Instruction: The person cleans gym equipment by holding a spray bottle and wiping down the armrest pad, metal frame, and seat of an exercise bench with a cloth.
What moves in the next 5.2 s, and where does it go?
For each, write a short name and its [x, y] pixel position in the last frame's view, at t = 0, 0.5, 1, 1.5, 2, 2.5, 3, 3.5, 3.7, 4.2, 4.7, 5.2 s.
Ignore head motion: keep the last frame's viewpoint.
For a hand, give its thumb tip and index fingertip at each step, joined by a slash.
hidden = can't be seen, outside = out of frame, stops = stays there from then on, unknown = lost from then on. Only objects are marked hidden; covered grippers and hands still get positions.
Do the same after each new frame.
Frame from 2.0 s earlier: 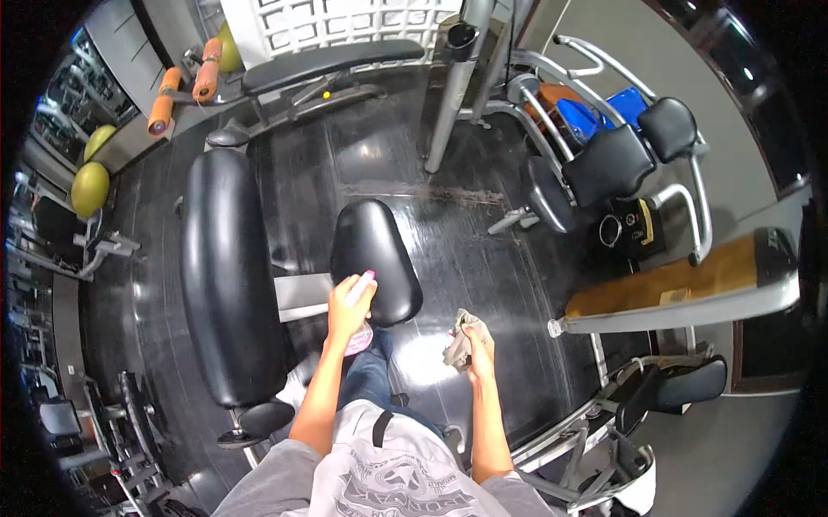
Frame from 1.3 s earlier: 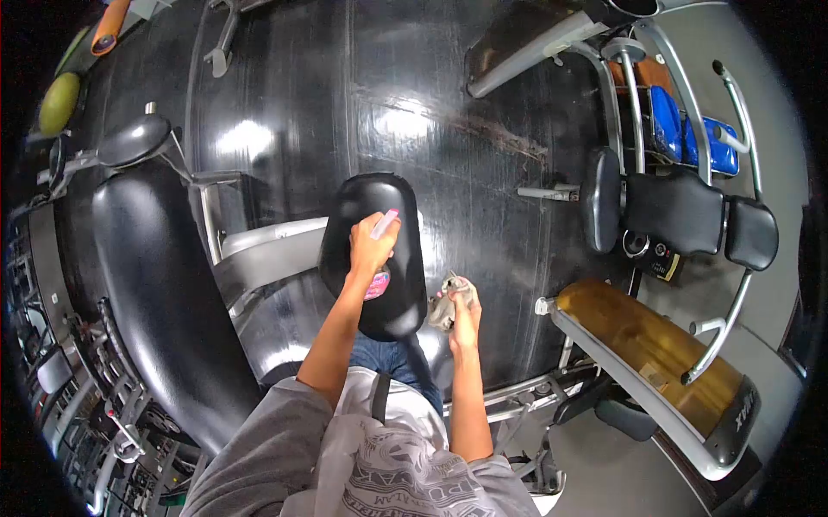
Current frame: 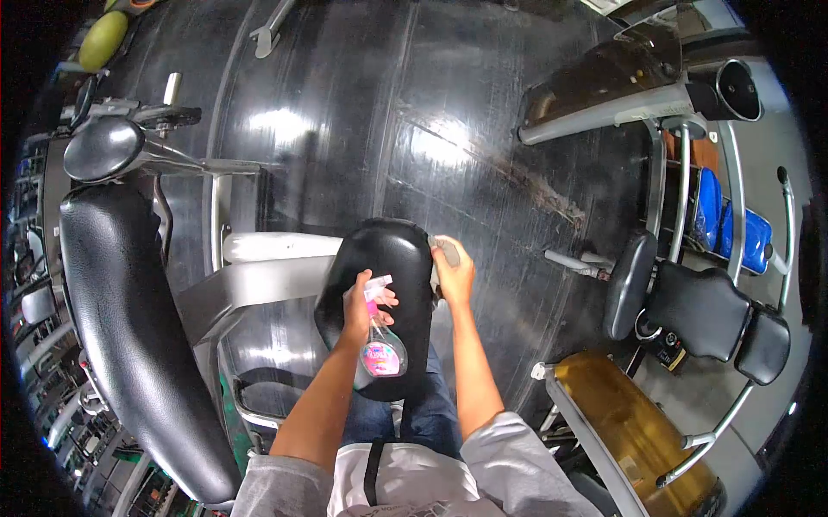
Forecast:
clear spray bottle with pink nozzle: [380, 336] [381, 336] [381, 337] [382, 337] [383, 337] [382, 337] [383, 337] [384, 335] [382, 336] [339, 338] [300, 319] [303, 323]
grey-beige cleaning cloth: [444, 255] [447, 265] [416, 272] [420, 229] [428, 253] [416, 218] [392, 207] [417, 249] [414, 230] [411, 270] [402, 258] [391, 221]
left hand: [366, 266]/[387, 280] [365, 267]/[388, 280] [366, 265]/[388, 278] [367, 266]/[390, 280] [368, 267]/[390, 280] [366, 266]/[389, 279] [366, 266]/[390, 282] [368, 263]/[392, 278] [372, 265]/[396, 279] [356, 297]/[362, 309] [333, 305]/[325, 294] [338, 305]/[324, 297]
right hand: [434, 245]/[439, 237] [436, 256]/[439, 248] [407, 273]/[407, 259] [413, 223]/[415, 212] [416, 245]/[420, 234] [395, 214]/[400, 207] [371, 214]/[381, 203] [406, 251]/[407, 238] [401, 226]/[406, 215] [405, 270]/[403, 257] [358, 258]/[360, 244] [339, 246]/[345, 227]

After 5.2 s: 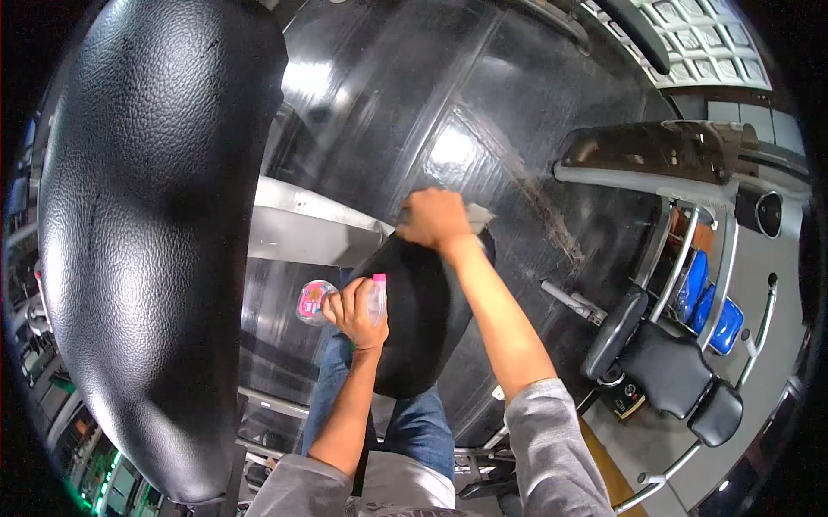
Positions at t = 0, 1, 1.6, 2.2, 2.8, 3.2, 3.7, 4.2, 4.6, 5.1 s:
grey-beige cleaning cloth: [466, 217] [429, 226] [460, 256] [473, 277] [456, 310] [483, 290] [493, 294] [461, 342] [469, 333] [480, 312]
right hand: [402, 225]/[411, 207] [397, 250]/[394, 234] [416, 282]/[413, 269] [421, 295]/[422, 281] [450, 312]/[451, 299] [479, 285]/[488, 275] [498, 277]/[504, 278] [466, 324]/[466, 321] [463, 323]/[473, 315] [475, 300]/[485, 291]

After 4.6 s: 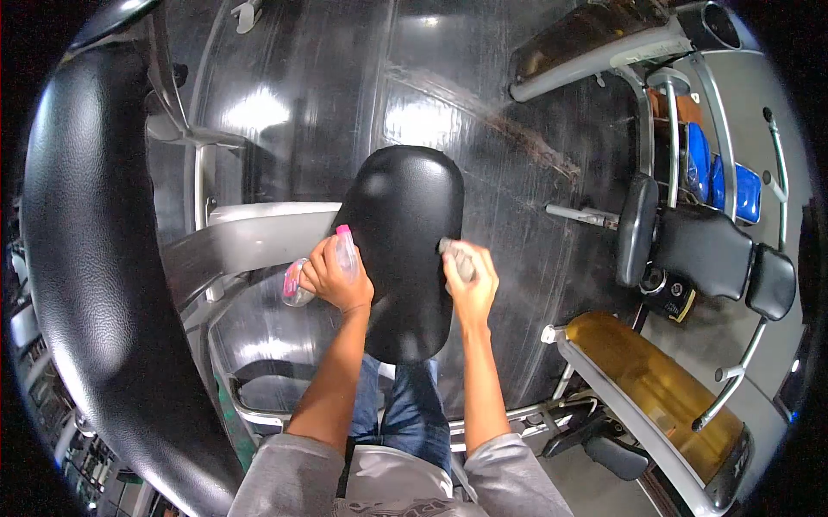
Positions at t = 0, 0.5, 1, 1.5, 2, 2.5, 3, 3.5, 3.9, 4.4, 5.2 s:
clear spray bottle with pink nozzle: [313, 273] [314, 271] [314, 271] [312, 274] [320, 314] [396, 355] [401, 345] stops
grey-beige cleaning cloth: [459, 262] [460, 235] [451, 250] [426, 293] [424, 282] [409, 260] [401, 252] [391, 236] [376, 202] [351, 201] [364, 199]
left hand: [350, 243]/[336, 232] [354, 242]/[340, 234] [354, 244]/[338, 233] [352, 242]/[336, 232] [356, 272]/[348, 285] [353, 298]/[381, 297] [347, 295]/[379, 292] [349, 295]/[380, 292] stops
right hand: [448, 254]/[456, 242] [450, 224]/[457, 211] [444, 246]/[447, 231] [415, 295]/[411, 278] [416, 284]/[415, 269] [393, 261]/[387, 243] [380, 257]/[373, 239] [365, 245]/[358, 228] [371, 210]/[367, 190] [347, 210]/[342, 192] [319, 241]/[322, 222]

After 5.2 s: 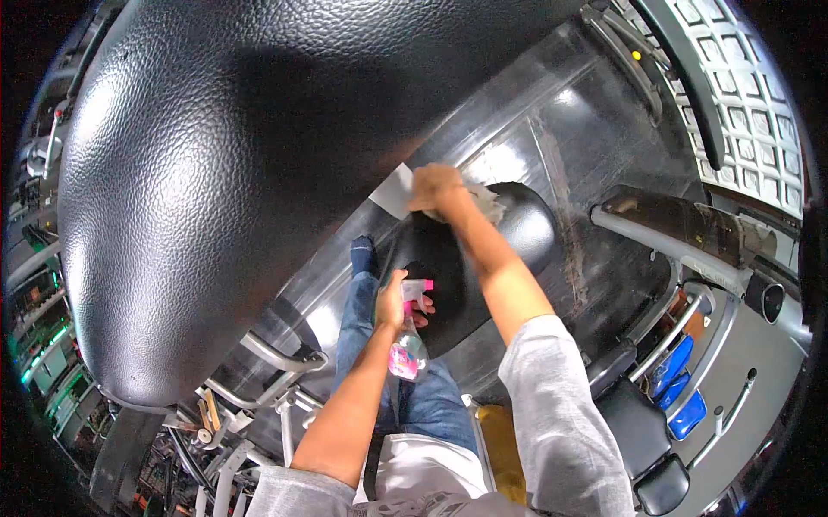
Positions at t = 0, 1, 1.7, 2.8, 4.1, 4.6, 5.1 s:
clear spray bottle with pink nozzle: [409, 337] [407, 337] [397, 343] [379, 351] [366, 348] [366, 346] [376, 356]
grey-beige cleaning cloth: [474, 203] [448, 221] [495, 260] [488, 307] [487, 320] [464, 338] [416, 376]
left hand: [402, 265]/[425, 282] [402, 264]/[423, 283] [420, 284]/[428, 306] [430, 323]/[417, 337] [417, 308]/[403, 327] [416, 310]/[399, 329] [415, 327]/[411, 342]
right hand: [411, 200]/[422, 186] [426, 231]/[428, 221] [445, 254]/[447, 240] [482, 305]/[491, 293] [493, 315]/[495, 310] [473, 327]/[477, 324] [421, 364]/[428, 361]

